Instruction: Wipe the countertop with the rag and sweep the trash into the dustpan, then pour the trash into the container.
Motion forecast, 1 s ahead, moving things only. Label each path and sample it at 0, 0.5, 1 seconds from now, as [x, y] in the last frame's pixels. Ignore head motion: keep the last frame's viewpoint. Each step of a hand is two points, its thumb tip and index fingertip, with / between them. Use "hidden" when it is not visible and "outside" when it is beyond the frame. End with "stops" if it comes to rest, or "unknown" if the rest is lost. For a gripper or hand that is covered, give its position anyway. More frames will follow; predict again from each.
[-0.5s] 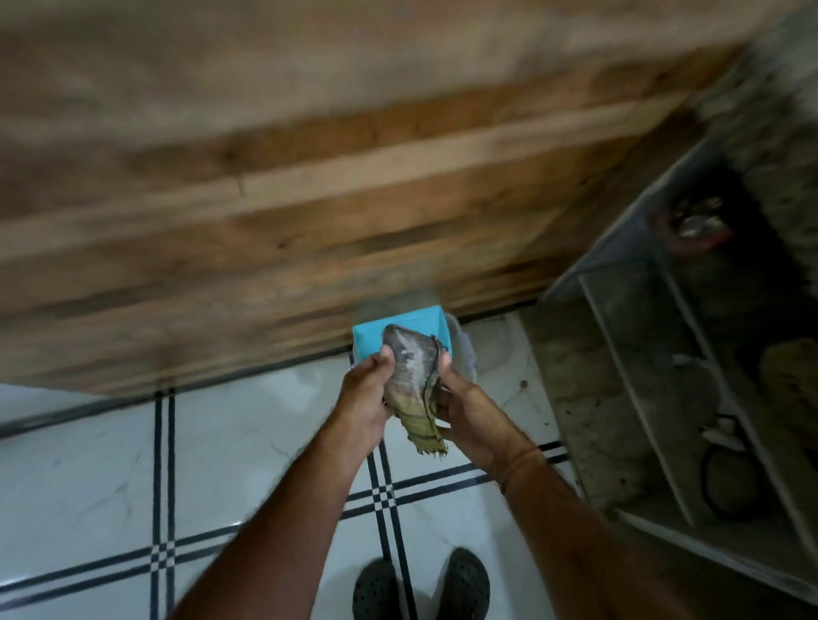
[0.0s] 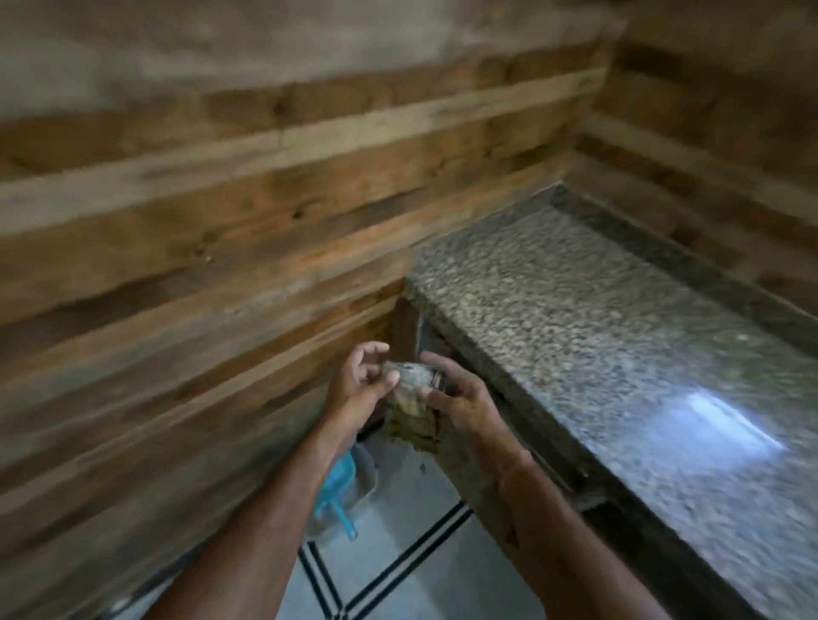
olive and grey rag: [412, 401] [630, 362] [652, 406]
left hand: [395, 379]/[391, 353] [624, 346]/[625, 343] [660, 387]/[643, 367]
right hand: [423, 395]/[423, 360] [638, 370]/[639, 361] [669, 405]/[684, 404]

